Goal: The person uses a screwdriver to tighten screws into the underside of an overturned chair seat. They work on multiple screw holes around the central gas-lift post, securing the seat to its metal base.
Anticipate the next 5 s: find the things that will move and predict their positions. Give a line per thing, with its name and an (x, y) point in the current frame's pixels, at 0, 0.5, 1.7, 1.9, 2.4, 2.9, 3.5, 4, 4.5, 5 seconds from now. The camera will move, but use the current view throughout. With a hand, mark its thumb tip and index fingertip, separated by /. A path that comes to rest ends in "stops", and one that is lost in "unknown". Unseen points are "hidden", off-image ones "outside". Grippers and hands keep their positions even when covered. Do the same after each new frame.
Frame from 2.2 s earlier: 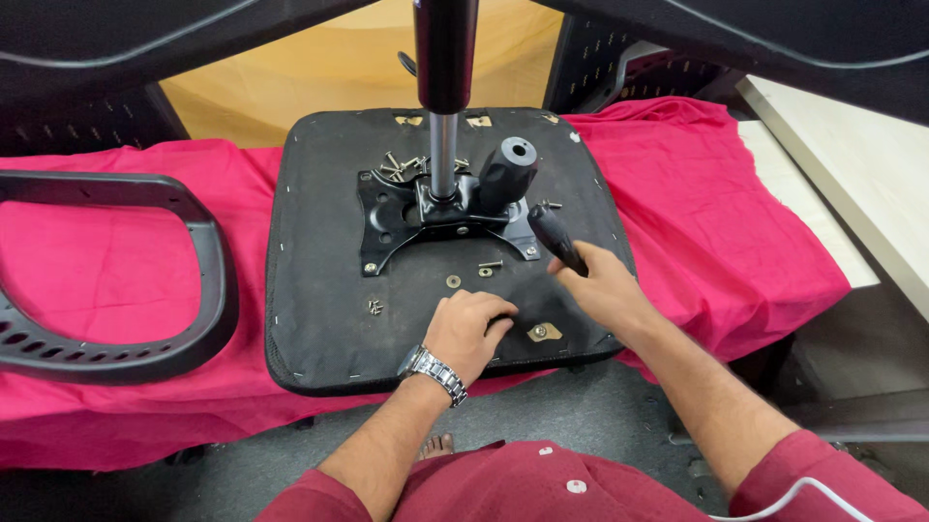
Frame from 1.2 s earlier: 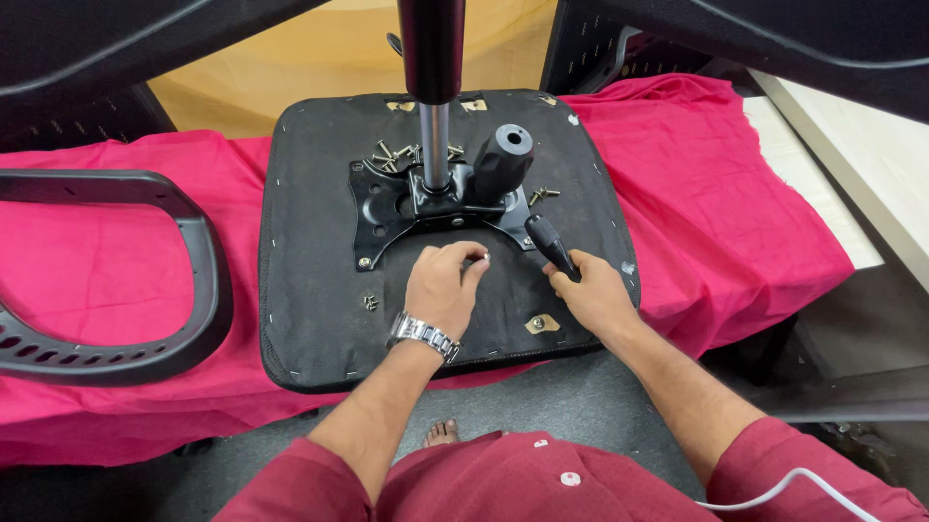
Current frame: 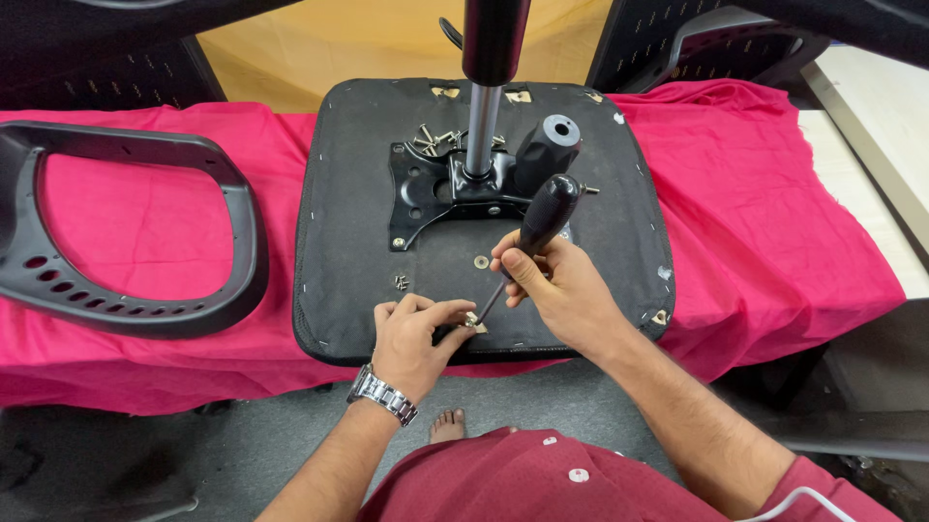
black-handled screwdriver: (536, 236) (535, 241) (485, 253) (483, 258) (480, 249) (487, 247) (476, 248) (487, 245) stops
right hand: (506, 254)/(498, 259) (502, 263)/(495, 260) (476, 293)/(458, 273) (461, 299)/(463, 273) (468, 291)/(457, 269) (464, 287)/(468, 263) (462, 294)/(458, 269) (466, 290)/(459, 268) stops

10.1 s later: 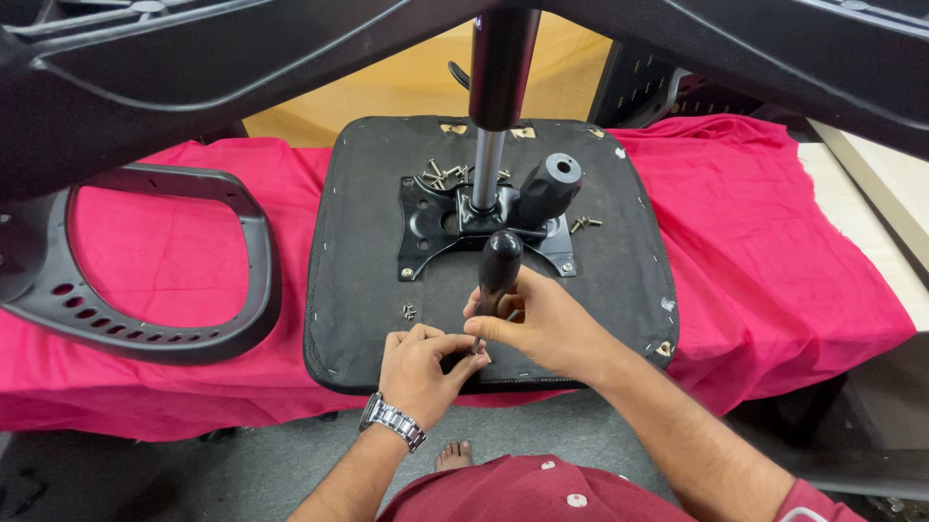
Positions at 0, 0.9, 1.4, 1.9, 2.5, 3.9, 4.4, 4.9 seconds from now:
black-handled screwdriver: (495, 280) (500, 279) (492, 278) (489, 287) (484, 286) (491, 281) (490, 289) (473, 304)
right hand: (472, 325)/(476, 300) (476, 322)/(470, 303) (475, 324)/(466, 299) (466, 330)/(470, 306) (467, 333)/(470, 307) (477, 327)/(464, 305) (469, 338)/(468, 318) (461, 344)/(457, 318)

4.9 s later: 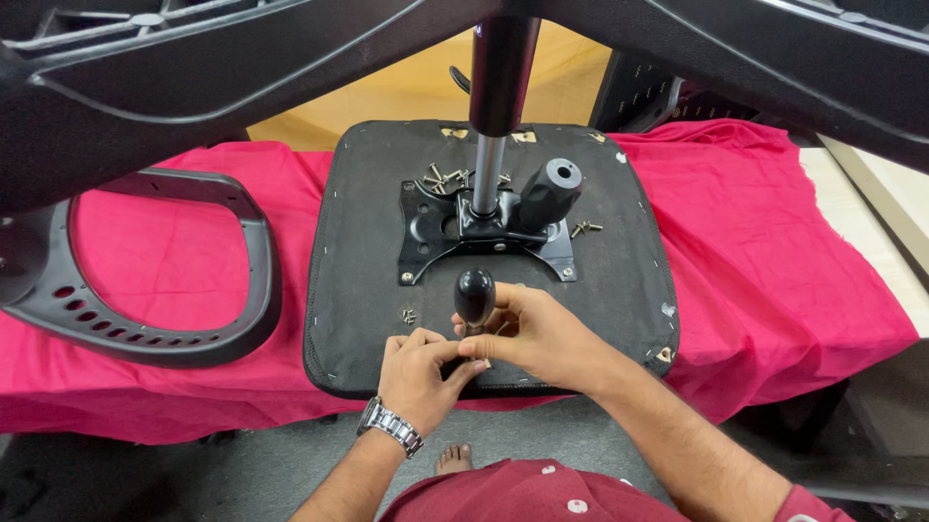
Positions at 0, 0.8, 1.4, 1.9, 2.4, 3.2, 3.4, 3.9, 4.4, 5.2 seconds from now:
black-handled screwdriver: (475, 307) (491, 289) (480, 285) (476, 294) (473, 290) (487, 293) (485, 290) (490, 288) (487, 292) (480, 290)
right hand: (463, 348)/(459, 322) (478, 330)/(463, 306) (473, 324)/(463, 299) (461, 337)/(467, 307) (470, 332)/(453, 307) (467, 337)/(469, 312) (466, 333)/(467, 311) (474, 328)/(462, 303) (469, 334)/(474, 310) (468, 330)/(465, 308)

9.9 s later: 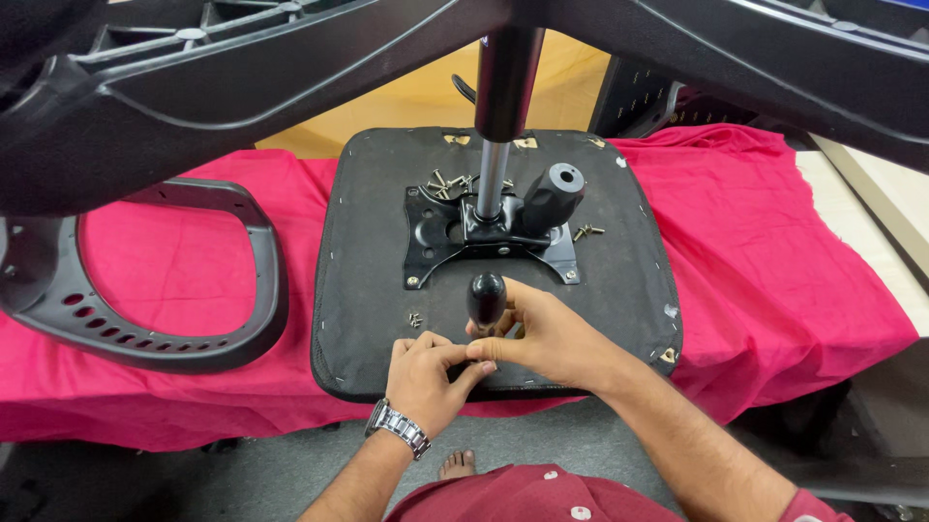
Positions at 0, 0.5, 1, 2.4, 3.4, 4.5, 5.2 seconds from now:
right hand: (476, 350)/(476, 321) (476, 343)/(464, 323) (474, 356)/(467, 323) (475, 351)/(461, 330) (471, 358)/(462, 339) (471, 354)/(478, 329) (474, 354)/(481, 325)

